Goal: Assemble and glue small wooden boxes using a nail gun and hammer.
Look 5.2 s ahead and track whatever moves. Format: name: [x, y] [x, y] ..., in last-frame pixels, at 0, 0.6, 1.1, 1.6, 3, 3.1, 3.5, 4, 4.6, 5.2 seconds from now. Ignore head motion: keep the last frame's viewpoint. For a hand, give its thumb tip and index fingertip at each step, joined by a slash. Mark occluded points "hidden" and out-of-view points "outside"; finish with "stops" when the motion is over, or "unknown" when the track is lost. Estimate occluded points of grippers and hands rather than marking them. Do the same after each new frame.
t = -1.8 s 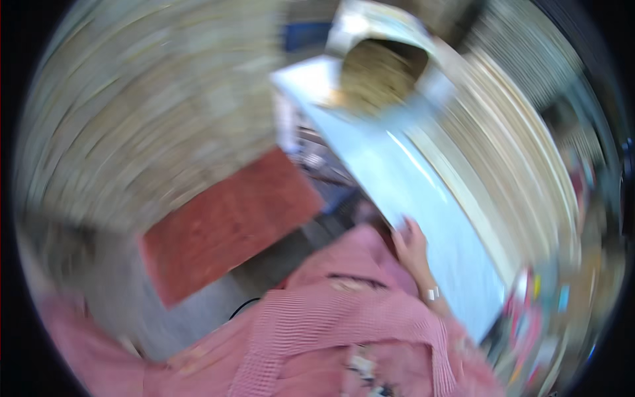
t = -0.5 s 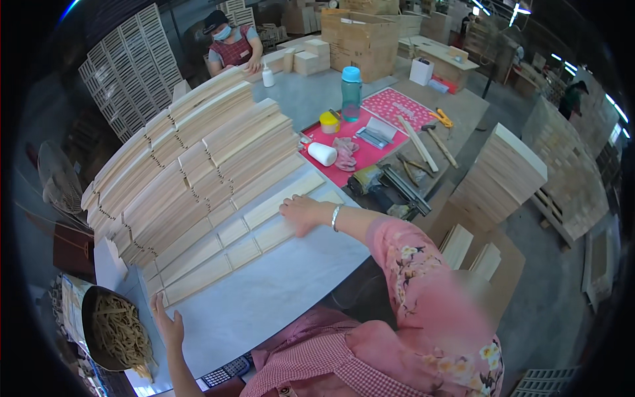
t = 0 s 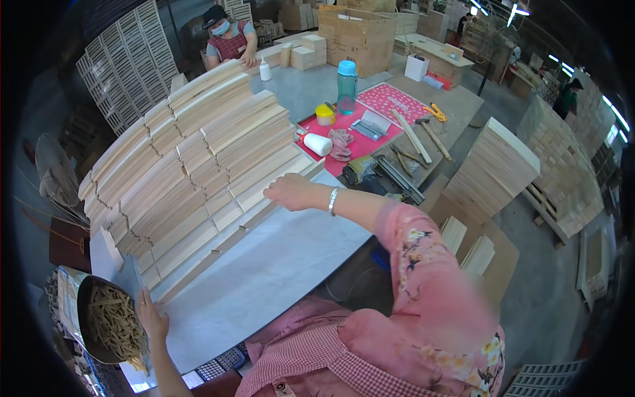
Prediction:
grooved wooden strip that folds into a box frame: [230, 240] [223, 255] [203, 285] [208, 311] [171, 338] [168, 340] [177, 346] [176, 345] [173, 339] [202, 315]
tan rubber band: hidden hidden hidden hidden hidden hidden hidden [101, 304] [149, 240] [255, 162]
tan rubber band: hidden hidden hidden hidden hidden hidden hidden hidden [175, 266] [248, 240]
left hand: [157, 313]/[146, 291] [202, 315]/[198, 316] [193, 306]/[189, 305] [205, 295]/[205, 291] [237, 318]/[206, 294] [237, 316]/[204, 291] [249, 312]/[217, 287] [256, 313]/[220, 287] [247, 320]/[214, 291] [245, 327]/[213, 296]
right hand: [281, 201]/[278, 195] [308, 202]/[307, 197] [316, 235]/[302, 234] [257, 294]/[257, 286] [238, 316]/[223, 322] [237, 315]/[221, 322] [158, 322]/[147, 321] [114, 306]/[117, 306] [150, 233]/[151, 233] [251, 168]/[254, 168]

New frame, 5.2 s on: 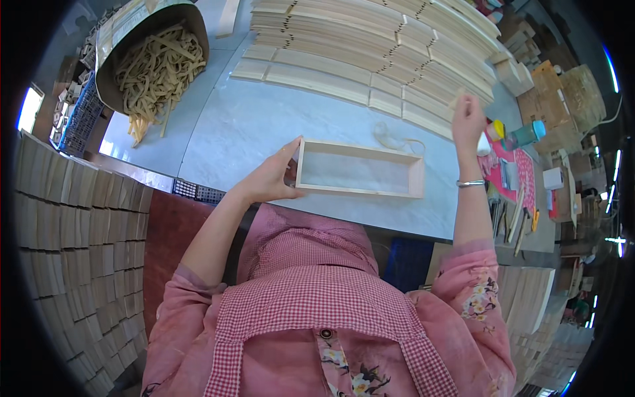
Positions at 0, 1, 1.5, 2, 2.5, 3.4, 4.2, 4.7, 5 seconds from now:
grooved wooden strip that folds into a box frame: [359, 170] [360, 175] [361, 171] [359, 170] [358, 177] [364, 181] [367, 184] [359, 176] [359, 181]
tan rubber band: [455, 102] [301, 146] [301, 160] hidden hidden hidden hidden hidden hidden
tan rubber band: [397, 142] [397, 142] [397, 142] [397, 142] [397, 142] [397, 142] [239, 77] hidden hidden
left hand: [300, 196]/[301, 142] [302, 196]/[300, 137] [304, 189]/[303, 141] [295, 193]/[298, 141] [296, 194]/[301, 142] [286, 174]/[291, 145] [230, 77]/[229, 72] [292, 179]/[290, 168] [290, 189]/[290, 179]
right hand: [450, 102]/[448, 104] [312, 148]/[315, 151] [303, 224]/[302, 215] [435, 189]/[438, 170] [426, 198]/[433, 181] [293, 183]/[311, 145] [299, 188]/[316, 149] [427, 181]/[431, 172] [416, 209]/[416, 202]

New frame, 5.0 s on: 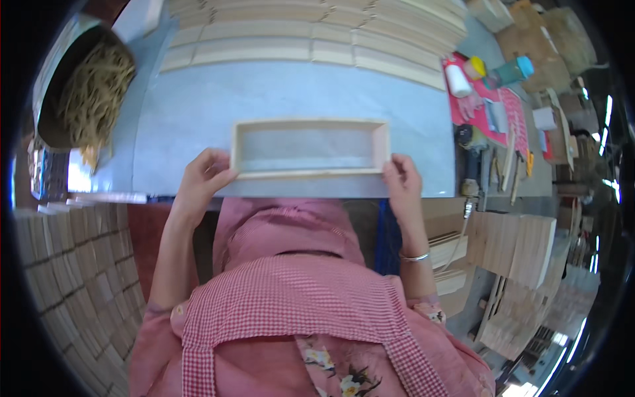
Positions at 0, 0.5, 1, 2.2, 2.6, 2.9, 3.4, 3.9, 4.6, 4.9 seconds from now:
grooved wooden strip that folds into a box frame: [311, 148] [309, 148] [309, 148] [119, 214] [126, 189] [128, 178] [194, 135] [272, 147] [273, 151] [273, 153]
tan rubber band: hidden hidden hidden [141, 209] [149, 185] [146, 178] [221, 150] [289, 167] hidden hidden
pink cloth rag: [470, 105] [470, 105] hidden [159, 165] [376, 131] [188, 165] [440, 172] [482, 112] [441, 147] [444, 130]
left hand: [234, 174]/[233, 163] [230, 184]/[220, 160] [297, 184]/[301, 171] [154, 259]/[146, 252] [153, 248]/[149, 241] [154, 232]/[151, 225] [187, 207]/[181, 198] [241, 190]/[243, 175] unknown
right hand: [387, 167]/[387, 159] [415, 141]/[418, 130] [447, 90]/[444, 76] [175, 181]/[156, 175] [360, 145]/[352, 126] [198, 201]/[185, 184] [430, 184]/[439, 170] [483, 117]/[485, 111] [445, 152]/[447, 143] [446, 143]/[444, 136]

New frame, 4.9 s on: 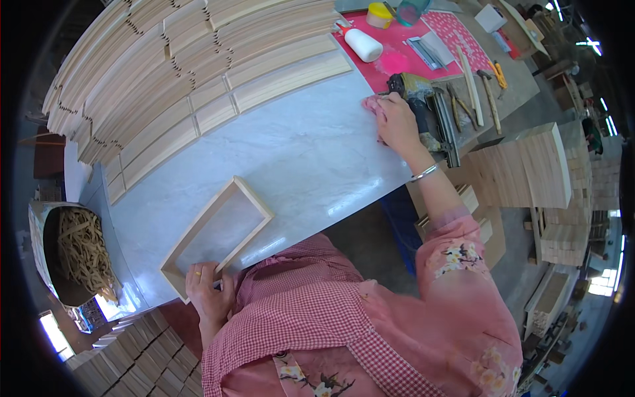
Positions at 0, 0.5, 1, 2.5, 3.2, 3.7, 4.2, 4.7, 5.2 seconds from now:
grooved wooden strip that folds into a box frame: [216, 238] [214, 233] [214, 229] [214, 229] [214, 229] [219, 222] [238, 208] [237, 214] [237, 214]
pink cloth rag: [375, 107] [382, 123] [393, 86] [385, 43] stops
white glue bottle with red nozzle: [362, 44] [362, 44] [362, 44] [362, 44] [362, 44] [362, 44] [362, 44] [355, 44] [335, 83]
left hand: [223, 277]/[218, 271] [220, 268]/[216, 260] [201, 280]/[187, 266] [231, 380]/[230, 377] [228, 314]/[228, 314] [180, 267]/[181, 256] [193, 261]/[192, 247] [195, 271]/[186, 259] [270, 184]/[250, 149]
right hand: [382, 121]/[377, 115] [383, 119]/[375, 117] [392, 76]/[389, 77] [384, 271]/[386, 273] [380, 237]/[382, 241] [290, 186]/[285, 179] [308, 185]/[304, 171] [356, 49]/[370, 38] [340, 99]/[348, 85]

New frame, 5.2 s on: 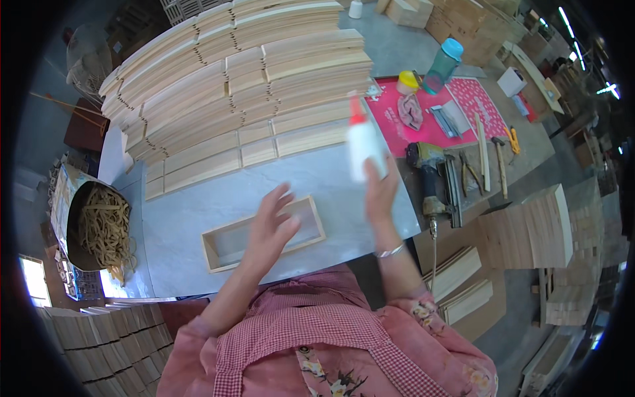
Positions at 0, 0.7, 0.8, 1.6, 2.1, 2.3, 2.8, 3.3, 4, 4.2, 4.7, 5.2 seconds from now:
pink cloth rag: [410, 111] [390, 101] [375, 108] [408, 109] [420, 115] stops
white glue bottle with red nozzle: [364, 147] [280, 187] [293, 179] [257, 208] [264, 198] [266, 212] [298, 229] [257, 255] [249, 239] [246, 229] [263, 219] [315, 210]
left hand: [297, 220]/[287, 188] [297, 201]/[287, 188] [308, 195]/[297, 181] [272, 217]/[264, 195] [261, 195]/[277, 174] [254, 214]/[273, 184] [303, 275]/[291, 254] [305, 270]/[303, 259] [304, 272]/[302, 258] [303, 271]/[299, 255] stops
right hand: [366, 161]/[375, 150] [382, 105]/[385, 104] [359, 115]/[368, 108] [405, 106]/[414, 103] [272, 229]/[280, 192] [269, 234]/[284, 199] [300, 241]/[308, 208] [261, 268]/[255, 233] [250, 251]/[249, 219] [247, 240]/[249, 210] [261, 229]/[269, 199] [312, 219]/[327, 192]

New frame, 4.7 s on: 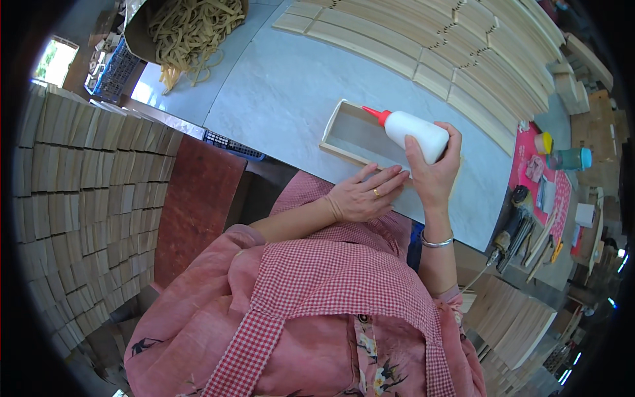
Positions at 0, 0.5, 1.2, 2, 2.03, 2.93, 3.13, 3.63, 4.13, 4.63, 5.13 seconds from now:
white glue bottle with red nozzle: [413, 134] [456, 166] [488, 191] [474, 223] [468, 220] [400, 171] [420, 182] [460, 211] [482, 229] [444, 167] [414, 126]
left hand: [389, 201]/[403, 184] [387, 201]/[400, 182] [384, 201]/[396, 181] [380, 197]/[390, 181] stops
right hand: [408, 141]/[436, 125] [452, 171]/[478, 162] [484, 195]/[508, 190] [468, 229]/[491, 217] [463, 225]/[485, 212] [398, 177]/[425, 158] [417, 187]/[444, 170] [459, 216]/[481, 206] [482, 232]/[501, 226] [448, 173]/[467, 166] [412, 129]/[439, 115]

